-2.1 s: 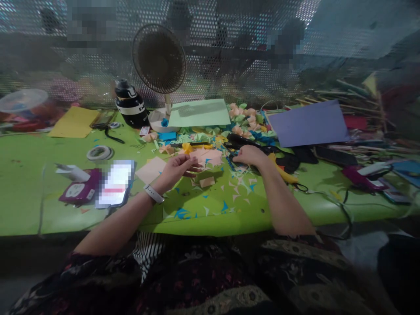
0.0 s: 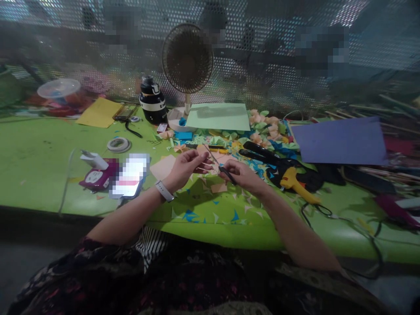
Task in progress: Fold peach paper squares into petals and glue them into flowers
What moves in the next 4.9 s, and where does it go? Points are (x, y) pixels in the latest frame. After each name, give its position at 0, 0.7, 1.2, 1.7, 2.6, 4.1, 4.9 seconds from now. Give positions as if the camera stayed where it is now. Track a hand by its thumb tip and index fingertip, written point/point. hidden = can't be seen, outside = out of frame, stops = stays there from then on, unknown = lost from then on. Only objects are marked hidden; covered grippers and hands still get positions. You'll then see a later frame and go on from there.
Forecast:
dark-handled scissors: (221, 167) (222, 167) (223, 167) (223, 167) (235, 163) (249, 164) (249, 164)
folded peach paper petal piece: (203, 152) (204, 153) (205, 154) (206, 156) (205, 156) (208, 161) (208, 174)
left hand: (208, 154)/(205, 159) (206, 152)/(205, 158) (206, 151)/(204, 156) (207, 153)/(203, 158) (206, 152)/(202, 155) (212, 163)/(213, 154) (208, 177)/(206, 173)
right hand: (215, 176)/(226, 174) (216, 177)/(229, 174) (217, 175)/(230, 174) (218, 174)/(230, 174) (226, 166)/(236, 168) (214, 168)/(215, 173) (222, 200)/(226, 197)

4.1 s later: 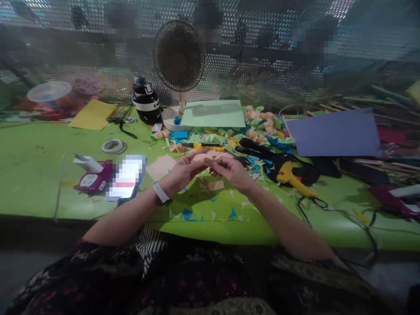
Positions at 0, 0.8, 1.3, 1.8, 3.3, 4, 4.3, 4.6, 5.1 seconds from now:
folded peach paper petal piece: (203, 158) (205, 172) (205, 172) hidden hidden hidden hidden hidden hidden
folded peach paper square: (216, 186) (216, 186) (236, 207) (210, 163) stops
left hand: (207, 160)/(208, 152) (204, 175)/(202, 171) (200, 165)/(198, 162) (210, 160)/(207, 167) (211, 166)/(211, 168) (212, 170)/(213, 171) (211, 168)/(213, 171) (212, 169)/(212, 172) (212, 167)/(208, 174)
right hand: (209, 165)/(211, 170) (219, 197)/(224, 194) (239, 211)/(241, 202) (210, 163)/(214, 164) (209, 164)/(213, 165) (209, 166)/(214, 166) (209, 166)/(213, 166) (208, 167)/(213, 168) (210, 161)/(220, 172)

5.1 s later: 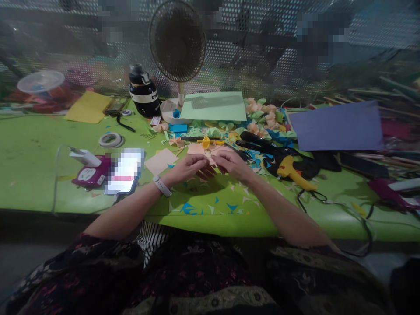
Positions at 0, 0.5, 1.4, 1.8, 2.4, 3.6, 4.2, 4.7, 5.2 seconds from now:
dark-handled scissors: (241, 153) (241, 153) (241, 153) (241, 153) (239, 150) (222, 157) (219, 158) stops
folded peach paper square: (211, 159) (211, 159) (209, 160) (210, 157) (208, 156) (204, 146) stops
left hand: (213, 161)/(209, 169) (214, 164)/(211, 167) (215, 166)/(210, 170) (215, 161)/(210, 165) (210, 155)/(206, 158) (204, 146)/(202, 152) stops
right hand: (211, 155)/(220, 167) (211, 157)/(216, 166) (210, 159)/(219, 166) (211, 158)/(216, 165) (241, 151)/(245, 152) (219, 164)/(226, 162) (216, 166)/(224, 165) stops

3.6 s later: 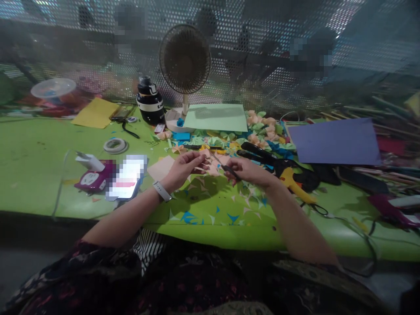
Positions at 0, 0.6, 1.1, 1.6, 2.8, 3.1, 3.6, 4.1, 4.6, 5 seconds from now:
right hand: (221, 173)/(228, 172) (218, 175)/(226, 174) (217, 174)/(227, 173) (216, 174)/(228, 172) (216, 174)/(228, 174) (217, 176)/(229, 174) (220, 168)/(231, 168) (212, 172)/(221, 174) stops

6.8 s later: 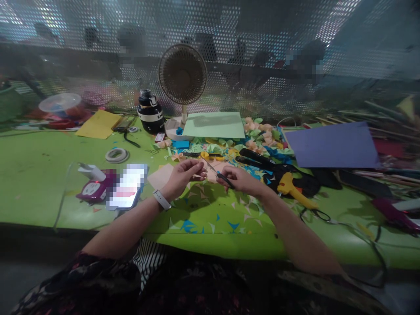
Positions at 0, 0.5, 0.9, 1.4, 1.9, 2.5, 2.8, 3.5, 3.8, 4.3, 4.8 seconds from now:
dark-handled scissors: (219, 174) (219, 174) (219, 174) (219, 174) (220, 175) (234, 164) (237, 165) (243, 172) stops
folded peach paper square: (203, 164) (203, 165) (203, 164) (203, 165) (203, 164) (200, 165) (204, 167) (208, 171) (208, 170) (210, 175) (207, 173)
left hand: (204, 164)/(203, 167) (203, 163)/(201, 166) (203, 163)/(201, 166) (204, 164)/(202, 167) (203, 163)/(200, 165) (198, 160)/(197, 166) (200, 163)/(204, 165) (213, 175)/(214, 160) (207, 170)/(209, 164) (206, 188)/(211, 188) (208, 165)/(206, 177)
right hand: (213, 181)/(225, 181) (213, 182)/(226, 181) (213, 182)/(225, 181) (213, 182)/(225, 181) (213, 182)/(226, 181) (237, 170)/(243, 172) (239, 171)/(245, 172) (206, 176)/(205, 181) (211, 174)/(213, 180) (212, 181)/(212, 183) (211, 182)/(207, 183)

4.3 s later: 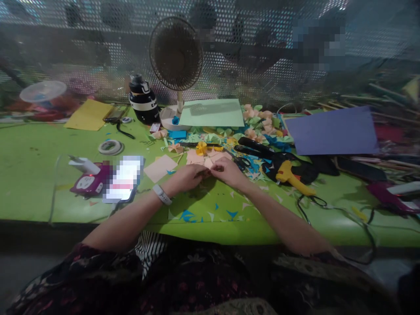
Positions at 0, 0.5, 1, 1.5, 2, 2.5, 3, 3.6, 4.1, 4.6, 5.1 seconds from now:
left hand: (204, 179)/(210, 178) (205, 155)/(204, 167) (205, 160)/(203, 157) (207, 162)/(209, 158) (203, 165)/(208, 156) (204, 165)/(208, 157) (209, 164)/(208, 158) (207, 161)/(205, 152) (208, 166)/(206, 170) (211, 170)/(207, 174) (209, 171)/(206, 173)
right hand: (210, 171)/(211, 173) (209, 172)/(205, 173) (208, 170)/(205, 170) (213, 161)/(213, 163) (212, 164)/(215, 166) (211, 164)/(214, 165) (210, 164)/(214, 166) (210, 162)/(217, 167) (210, 167)/(219, 171) (209, 171)/(216, 173) (210, 170)/(214, 171)

